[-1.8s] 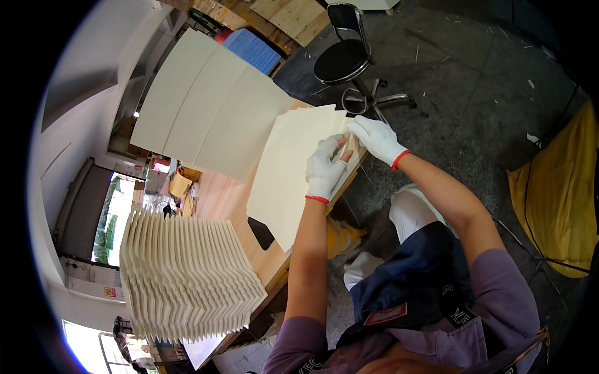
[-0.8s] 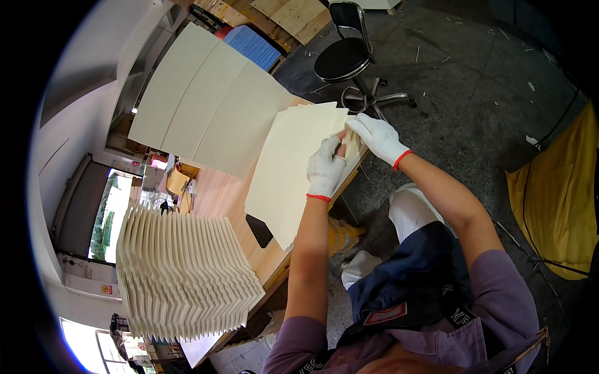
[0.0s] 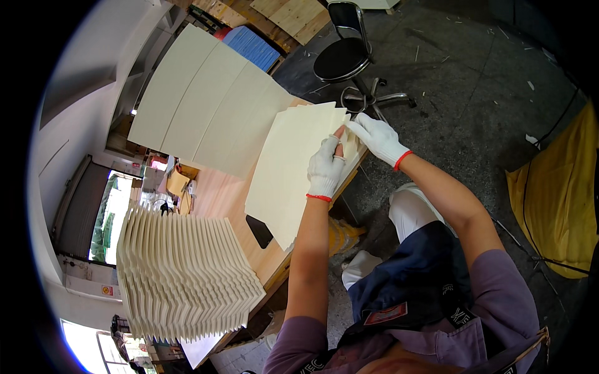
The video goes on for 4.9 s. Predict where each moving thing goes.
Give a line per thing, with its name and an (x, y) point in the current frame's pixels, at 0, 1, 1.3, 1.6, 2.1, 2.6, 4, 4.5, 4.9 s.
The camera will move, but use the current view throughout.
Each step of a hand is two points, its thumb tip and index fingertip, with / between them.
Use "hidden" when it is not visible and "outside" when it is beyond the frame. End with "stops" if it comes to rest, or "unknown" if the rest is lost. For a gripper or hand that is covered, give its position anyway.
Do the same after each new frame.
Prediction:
bunch of cream paper sheets: (291, 166) (291, 168) (301, 166) (304, 165) (331, 203) (78, 271) (119, 269) (112, 278) hidden
left hand: (342, 146)/(345, 135) (337, 154)/(331, 134) (335, 233)/(339, 230) (299, 240)/(318, 222) (310, 264)/(300, 247) (111, 320)/(103, 313) (114, 281)/(116, 279) (123, 324)/(123, 307) (315, 192)/(315, 177)
right hand: (352, 125)/(359, 129) (343, 132)/(337, 136) (326, 164)/(322, 165) (338, 153)/(336, 152) (395, 191)/(385, 179) (235, 244)/(235, 251) (304, 209)/(297, 218) (356, 164)/(349, 177) (366, 119)/(374, 123)

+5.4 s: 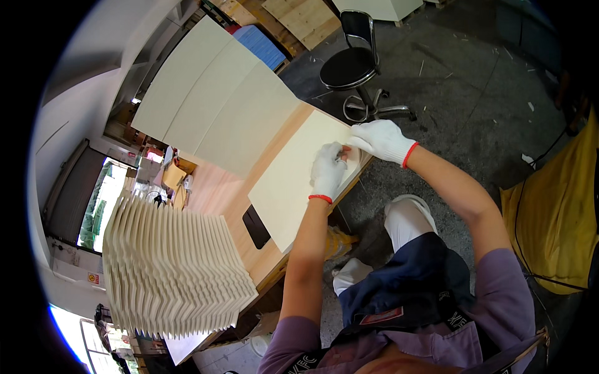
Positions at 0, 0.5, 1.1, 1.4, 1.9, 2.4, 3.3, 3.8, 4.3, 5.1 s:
right hand: (352, 142)/(362, 138) (357, 131)/(359, 136) (357, 134)/(358, 137) (357, 134)/(358, 136) (356, 133)/(362, 136) (356, 134)/(360, 137) (364, 129)/(373, 133) (355, 148)/(363, 139) (358, 134)/(360, 136) (358, 135)/(360, 137)

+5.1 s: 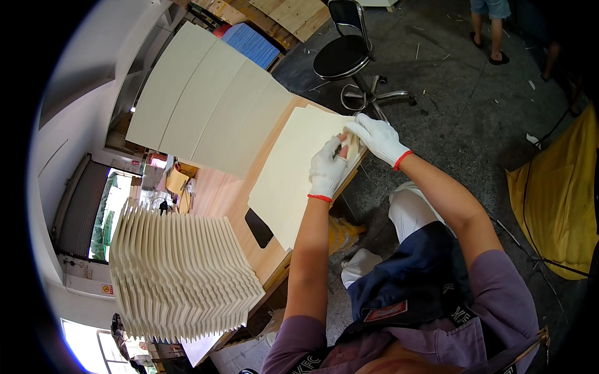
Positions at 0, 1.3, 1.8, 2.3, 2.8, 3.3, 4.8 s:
right hand: (352, 125)/(356, 127) (354, 125)/(360, 127) (361, 141)/(369, 130) (353, 125)/(357, 128) stops

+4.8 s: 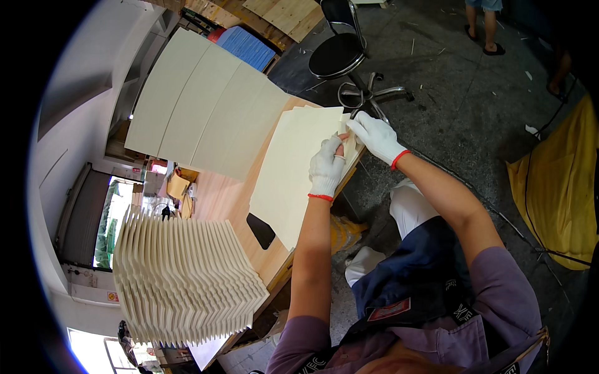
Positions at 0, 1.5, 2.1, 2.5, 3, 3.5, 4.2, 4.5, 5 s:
left hand: (342, 147)/(344, 135) (345, 146)/(341, 134) (347, 150)/(341, 137) (342, 152)/(338, 133) (343, 160)/(343, 143) (335, 158)/(336, 146) (343, 160)/(337, 150) (341, 158)/(337, 147) (342, 158)/(340, 145)
right hand: (351, 124)/(358, 126) (344, 126)/(351, 123) (350, 122)/(358, 125) (356, 129)/(366, 137) (360, 151)/(370, 142) (345, 142)/(351, 137) (346, 139)/(351, 139) stops

